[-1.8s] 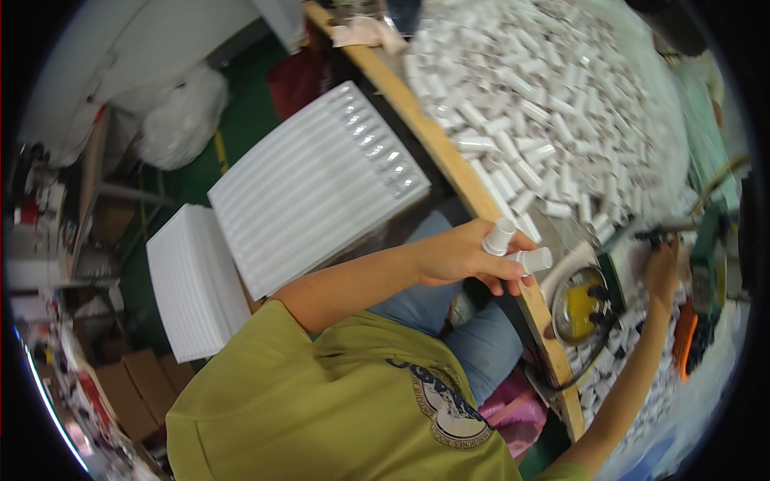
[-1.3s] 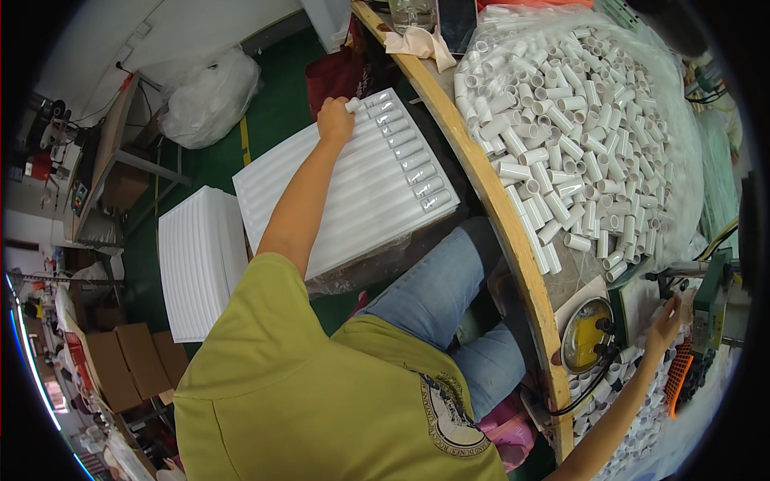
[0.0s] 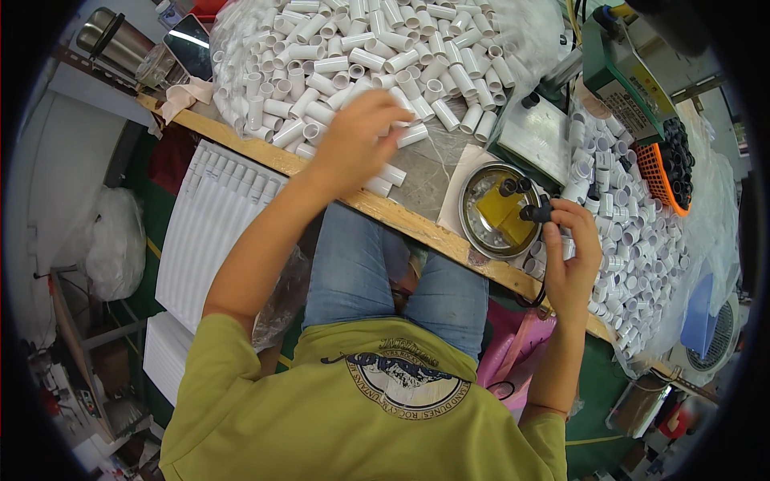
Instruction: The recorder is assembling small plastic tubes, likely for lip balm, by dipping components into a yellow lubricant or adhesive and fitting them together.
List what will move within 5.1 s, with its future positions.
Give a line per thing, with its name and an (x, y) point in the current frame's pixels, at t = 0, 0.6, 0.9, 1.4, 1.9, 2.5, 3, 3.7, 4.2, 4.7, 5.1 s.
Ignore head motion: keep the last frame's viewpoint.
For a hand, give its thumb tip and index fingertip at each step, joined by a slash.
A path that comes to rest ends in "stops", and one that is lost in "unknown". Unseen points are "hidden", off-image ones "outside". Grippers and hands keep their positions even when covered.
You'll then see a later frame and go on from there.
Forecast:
white plastic tube: hidden (467, 160) (499, 197) (522, 202) (551, 168) (559, 117) (548, 120) stops
black plastic insert: (537, 213) (502, 208) (533, 203) (539, 205) (568, 173) hidden hidden hidden hidden hidden hidden
black plastic insert: (531, 100) (531, 100) (531, 100) (531, 100) (531, 100) (530, 97) (556, 113) (590, 137) (535, 209) (652, 241) (527, 215)
short white tube base: hidden hidden hidden (585, 169) (588, 179) (567, 110) (563, 111) (557, 113) stops
left hand: (395, 132)/(405, 118) (457, 174)/(459, 151) (480, 216)/(495, 187) (500, 217)/(516, 193) (536, 176)/(536, 160) (532, 107)/(527, 83) (538, 202)/(538, 187) (531, 84)/(540, 85) (520, 199)/(530, 179) (441, 146)/(432, 132) (455, 177)/(465, 152)
right hand: (553, 223)/(556, 215) (510, 223)/(510, 208) (538, 219)/(541, 206) (576, 180)/(592, 167) (578, 185)/(590, 152) (543, 133)/(558, 116) (530, 206)/(539, 177) (579, 136)/(578, 121) (533, 209)/(542, 179) (644, 236)/(667, 223) (531, 227)/(537, 221)

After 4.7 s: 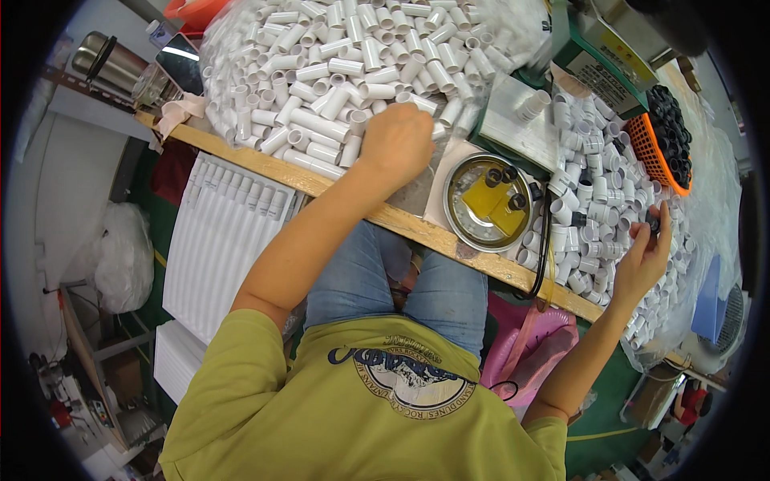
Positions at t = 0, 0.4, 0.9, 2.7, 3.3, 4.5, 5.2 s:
white plastic tube: (532, 107) (532, 107) (532, 107) (516, 97) (488, 260) (458, 103) (415, 135)
white plastic tube: hidden (442, 155) (438, 176) (539, 111) stops
black plastic insert: (652, 224) (513, 204) (497, 197) hidden hidden hidden hidden
short white tube base: (540, 99) (540, 99) (540, 99) (526, 89) (500, 260) hidden hidden
left hand: (427, 142)/(417, 129) (438, 170)/(447, 145) (451, 195)/(446, 171) (519, 123)/(519, 100) (467, 301)/(472, 277) (451, 107)/(447, 96) (448, 153)/(450, 131)
right hand: (643, 220)/(666, 203) (520, 216)/(526, 209) (506, 213)/(509, 203) (541, 139)/(547, 127) (482, 270)/(492, 254) (587, 185)/(590, 175) (601, 173)/(602, 167)

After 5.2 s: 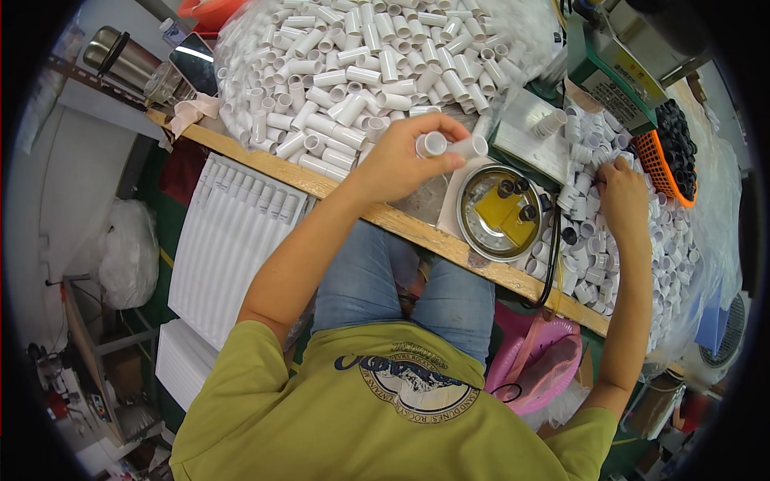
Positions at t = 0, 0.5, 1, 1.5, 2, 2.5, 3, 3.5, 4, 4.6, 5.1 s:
white plastic tube: (431, 146) (436, 197) (456, 262) (472, 238) (523, 264) (505, 97) (470, 272) (405, 136) (431, 166) (467, 232) (470, 235)
white plastic tube: (549, 124) (549, 124) (549, 124) (549, 124) (549, 124) (527, 108) (503, 279) (423, 122) (438, 145) (480, 214) (490, 209)
white plastic tube: (468, 148) (465, 189) (501, 227) (511, 235) (535, 173) (550, 124) stops
black plastic insert: hidden (504, 210) (515, 228) (532, 241) hidden hidden hidden hidden hidden hidden hidden
black plastic insert: (569, 236) (569, 236) (569, 236) (569, 236) (569, 236) (569, 236) (569, 236) (570, 234) (556, 215) (513, 212) (523, 225)
short white tube base: hidden hidden hidden (579, 268) (575, 190) (560, 116) stops
left hand: (461, 164)/(464, 142) (464, 208)/(476, 177) (473, 237)/(498, 218) (498, 248)/(512, 220) (521, 238)/(536, 217) (529, 128)/(532, 105) (477, 292)/(525, 245) (419, 158)/(421, 126) (426, 175)/(437, 148) (469, 227)/(482, 205) (492, 241)/(496, 214)
right hand: (608, 184)/(608, 179) (511, 223)/(515, 213) (515, 242)/(520, 230) (569, 279)/(579, 268) (530, 232)/(543, 198) (546, 157)/(569, 131) (485, 297)/(499, 273) (576, 241)/(580, 225) (558, 230)/(564, 221) (519, 222)/(523, 218) (559, 249)/(579, 237)

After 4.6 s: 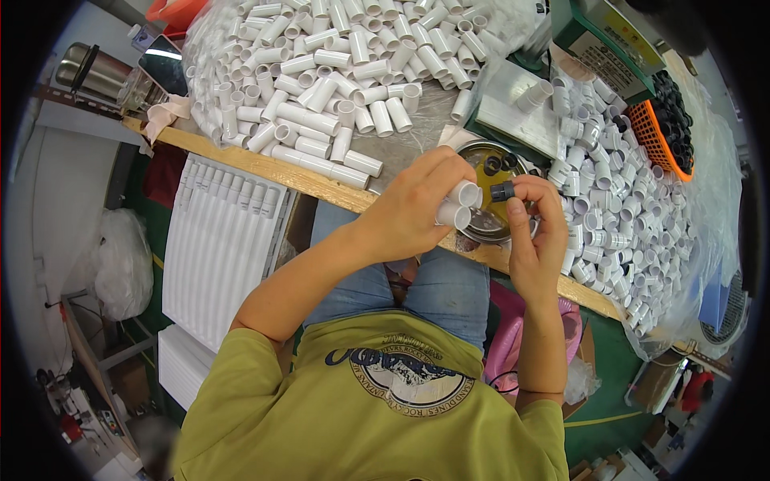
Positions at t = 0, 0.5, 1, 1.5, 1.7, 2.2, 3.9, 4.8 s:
white plastic tube: (454, 215) (457, 218) (477, 214) (481, 181) (515, 106) (466, 129) hidden hidden
white plastic tube: (466, 195) (476, 189) (495, 196) (496, 156) (524, 83) (492, 122) hidden hidden
white plastic tube: (534, 97) (534, 97) (534, 97) (534, 97) (541, 115) (518, 152) hidden hidden
white plastic tube: hidden (495, 211) (512, 224) (508, 206) (560, 139) (536, 100) stops
black plastic insert: (502, 191) (515, 205) (536, 223) hidden hidden hidden hidden hidden
short white tube base: (543, 90) (543, 90) (543, 90) (543, 90) (541, 103) (534, 141) hidden hidden
short white tube base: hidden hidden (582, 227) (529, 221) (567, 127) (545, 92) stops
left hand: (456, 209)/(468, 185) (481, 223)/(484, 194) (505, 242)/(501, 209) (513, 216)/(506, 181) (536, 137)/(528, 102) (506, 149)/(511, 133) (202, 205)/(192, 193) (310, 125)/(300, 101)
right hand: (510, 202)/(514, 197) (553, 228)/(575, 216) (568, 232)/(584, 206) (512, 232)/(519, 194) (545, 160)/(561, 143) (541, 164)/(541, 143) (567, 203)/(565, 186) (559, 174)/(556, 164)

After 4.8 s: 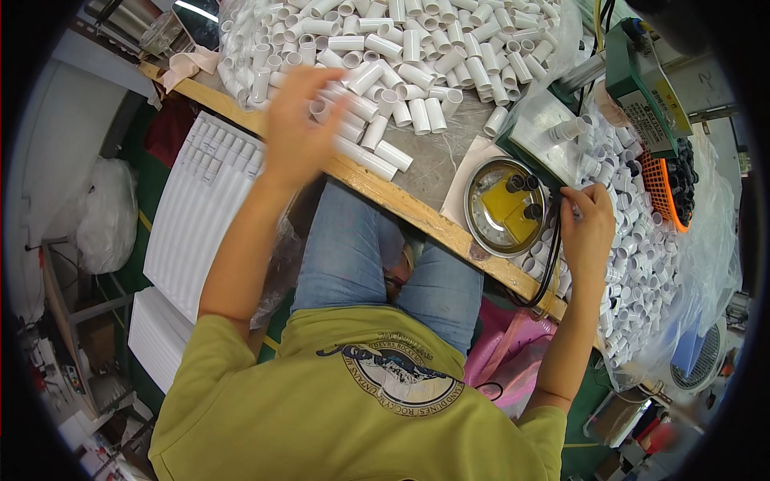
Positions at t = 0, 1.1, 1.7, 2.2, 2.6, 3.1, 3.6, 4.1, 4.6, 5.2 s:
white plastic tube: (567, 131) (567, 131) (567, 131) (567, 131) (559, 108) (517, 264) (492, 331) (475, 149) (481, 123) (430, 160)
white plastic tube: hidden (477, 191) (516, 212) (534, 199) (572, 129) (564, 127) stops
black plastic insert: hidden (506, 199) (537, 215) hidden hidden hidden hidden hidden hidden hidden
short white tube base: (579, 125) (579, 125) (579, 125) (579, 125) (571, 173) (545, 263) (529, 334) hidden hidden hidden
short white tube base: hidden hidden (578, 199) (564, 212) (581, 125) (578, 123) stops
left hand: (346, 106)/(340, 79) (467, 204)/(480, 179) (508, 219)/(516, 200) (534, 207)/(541, 186) (554, 123)/(559, 100) (496, 278)/(508, 242) (497, 308)/(495, 267) (465, 168)/(473, 144) (464, 124)/(464, 116) (465, 186)/(476, 159)
right hand: (570, 202)/(570, 191) (519, 206)/(522, 200) (569, 198)/(584, 187) (545, 224)/(555, 192) (555, 142)/(568, 137) (513, 269)/(526, 237) (503, 336)/(520, 311) (585, 153)/(581, 154) (610, 101)/(612, 92) (520, 214)/(524, 205)

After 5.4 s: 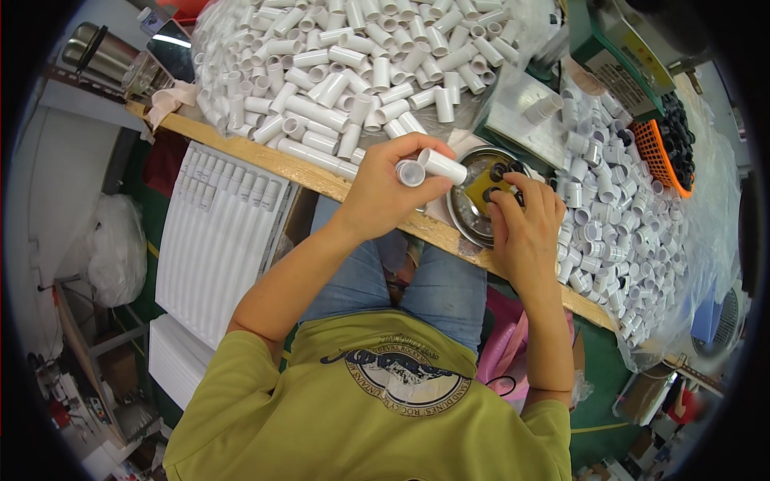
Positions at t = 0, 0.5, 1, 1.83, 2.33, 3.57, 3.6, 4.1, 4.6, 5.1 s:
white plastic tube: (410, 173) (471, 218) (454, 180) (526, 201) (531, 88) (442, 82) (447, 87) (437, 98) (434, 146) (459, 173)
white plastic tube: (543, 109) (543, 109) (543, 109) (543, 109) hidden hidden hidden (449, 85) (439, 118) (468, 147)
white plastic tube: (443, 167) (499, 197) (494, 178) (544, 190) (549, 103) (537, 104) stops
black plastic insert: (492, 195) (522, 199) (515, 176) (555, 192) hidden hidden hidden hidden hidden hidden
black plastic insert: (626, 137) (626, 137) (626, 137) (626, 137) hidden (622, 127) (622, 126) (514, 195) (525, 172) (526, 155)
left hand: (450, 186)/(452, 162) (493, 212)/(500, 182) (491, 192)/(494, 168) (519, 203)/(538, 180) (531, 108)/(536, 80) (435, 92)/(425, 70) (439, 98)/(431, 74) (452, 123)/(450, 105) (477, 166)/(465, 137) (482, 177)/(486, 153)
right hand: (500, 208)/(501, 196) (564, 192)/(558, 181) (660, 136)/(669, 137) (544, 201)/(555, 170) (530, 115)/(554, 92) (616, 125)/(625, 119) (616, 124)/(625, 119) (521, 208)/(519, 182) (525, 186)/(524, 168) (598, 121)/(596, 117)

